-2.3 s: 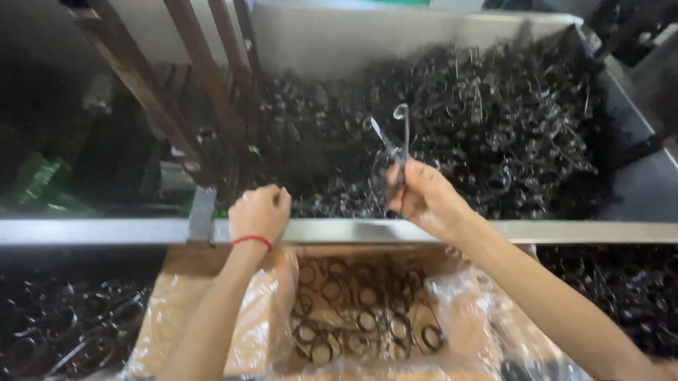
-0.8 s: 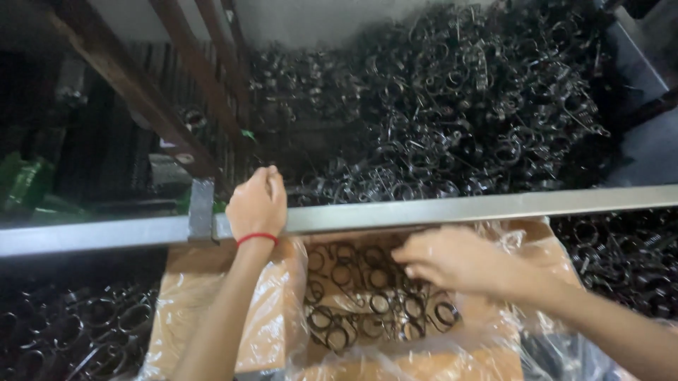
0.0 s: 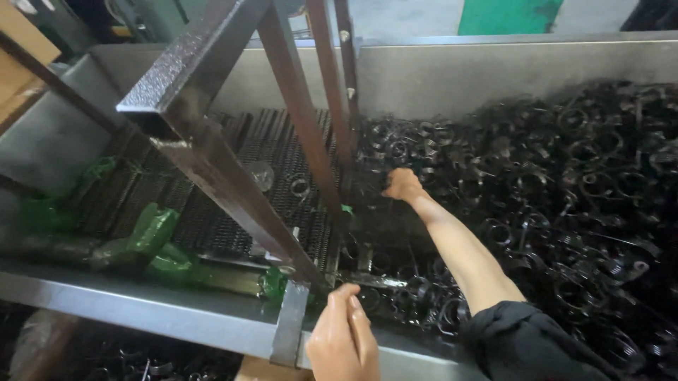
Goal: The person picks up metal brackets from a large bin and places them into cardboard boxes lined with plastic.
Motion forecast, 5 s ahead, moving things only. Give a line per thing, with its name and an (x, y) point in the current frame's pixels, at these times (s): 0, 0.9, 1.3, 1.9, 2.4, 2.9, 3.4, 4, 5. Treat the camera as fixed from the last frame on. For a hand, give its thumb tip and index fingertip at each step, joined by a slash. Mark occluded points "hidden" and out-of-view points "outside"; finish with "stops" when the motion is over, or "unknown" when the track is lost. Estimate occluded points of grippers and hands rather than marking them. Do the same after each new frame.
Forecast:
black coiled spring bracket: (386, 180) (377, 167) (465, 187) (560, 228) (592, 241) (542, 268) (571, 227) (515, 265) outside
left hand: (351, 302)/(359, 291) (358, 297)/(362, 286) (362, 300)/(366, 296) (369, 294)/(365, 293) (370, 290)/(366, 291) (368, 291)/(365, 291) (369, 290)/(367, 292) (468, 351)/(460, 277) (373, 287)/(357, 287)
right hand: (382, 194)/(389, 186) (376, 170)/(372, 164) (458, 169)/(454, 159) (587, 214)/(586, 185) (585, 267)/(587, 206) (567, 297)/(544, 278) (564, 216)/(585, 190) (541, 244)/(547, 221) outside/(400, 380)

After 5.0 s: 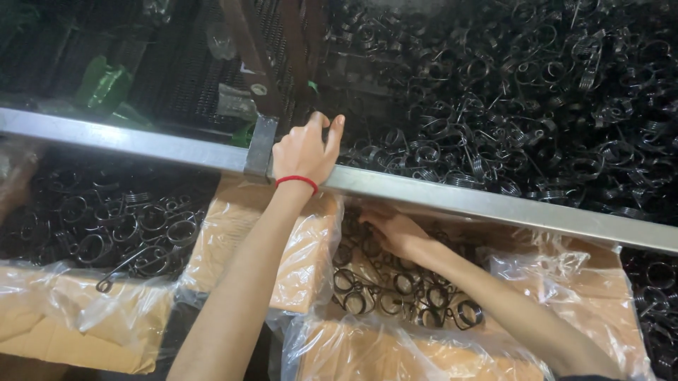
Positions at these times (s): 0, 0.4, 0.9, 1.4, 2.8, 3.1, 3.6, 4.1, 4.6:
black coiled spring bracket: hidden hidden hidden hidden (415, 108) (496, 92) (552, 94) (634, 12) outside
tangled pair of coiled spring brackets: hidden hidden hidden hidden hidden (445, 137) (471, 118) (497, 58) (511, 42)
left hand: (343, 119)/(327, 130) (343, 121)/(328, 133) (339, 121)/(328, 136) (340, 127)/(329, 138) (333, 129)/(327, 136) (337, 131)/(329, 138) (339, 131)/(331, 141) (399, 133)/(373, 86) (395, 119)/(418, 93)
right hand: (373, 228)/(356, 215) (360, 247)/(349, 216) (445, 135)/(446, 138) (466, 117)/(452, 103) (427, 117)/(418, 109) (482, 105)/(499, 98) (549, 77)/(546, 99) outside/(654, 9) outside

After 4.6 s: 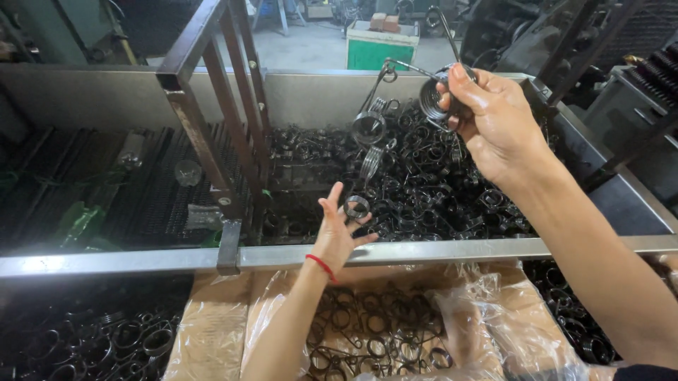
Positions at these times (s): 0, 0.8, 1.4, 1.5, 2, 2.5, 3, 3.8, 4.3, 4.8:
black coiled spring bracket: (438, 98) (432, 114) (434, 146) (434, 173) (446, 289) (417, 321) hidden hidden hidden hidden
tangled pair of coiled spring brackets: (368, 148) (364, 166) (361, 193) (362, 212) (368, 278) (332, 304) hidden hidden hidden hidden
left hand: (319, 200)/(337, 183) (321, 194)/(343, 186) (347, 200)/(335, 156) (369, 195)/(355, 158) (389, 288)/(375, 269) (348, 328)/(342, 302) (357, 338)/(351, 307) (386, 315)/(370, 318) (255, 212)/(263, 215) (258, 216)/(268, 220)
right hand: (450, 69)/(450, 81) (441, 80)/(439, 105) (451, 121)/(456, 140) (446, 160)/(448, 175) (451, 313)/(454, 300) (424, 330)/(422, 332) (413, 336)/(404, 308) (396, 342)/(379, 310) (313, 191)/(313, 193) (286, 195)/(292, 202)

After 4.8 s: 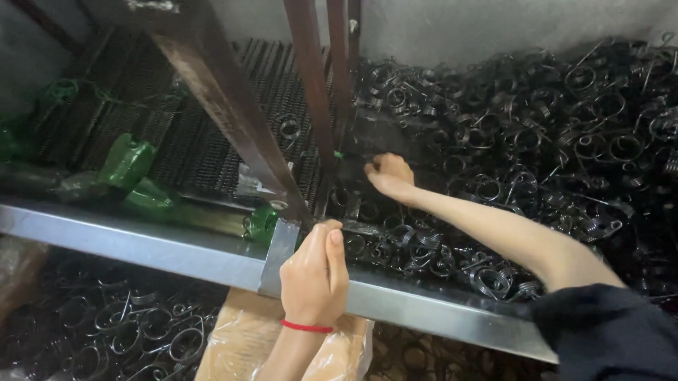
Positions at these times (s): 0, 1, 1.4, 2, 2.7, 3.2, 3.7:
black coiled spring bracket: (373, 167) outside outside hidden hidden hidden hidden
left hand: (331, 236)/(343, 234) (342, 224)/(337, 223) (341, 223)/(334, 224) (346, 226)/(337, 225) (353, 236)/(347, 231) (346, 234)/(351, 227) (334, 258)/(336, 252)
right hand: (369, 166)/(374, 175) outside outside (468, 354)/(458, 344) (449, 195)/(444, 180) (373, 105)/(363, 72) (376, 106)/(364, 85)

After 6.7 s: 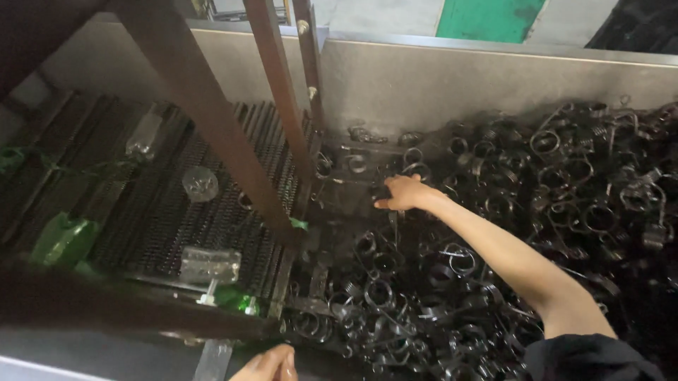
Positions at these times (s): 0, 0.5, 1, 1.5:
black coiled spring bracket: (381, 194) (354, 250) (477, 283) (481, 243)
right hand: (375, 205)/(386, 194) (358, 257)/(355, 244) (464, 298)/(483, 286) (496, 259)/(481, 251)

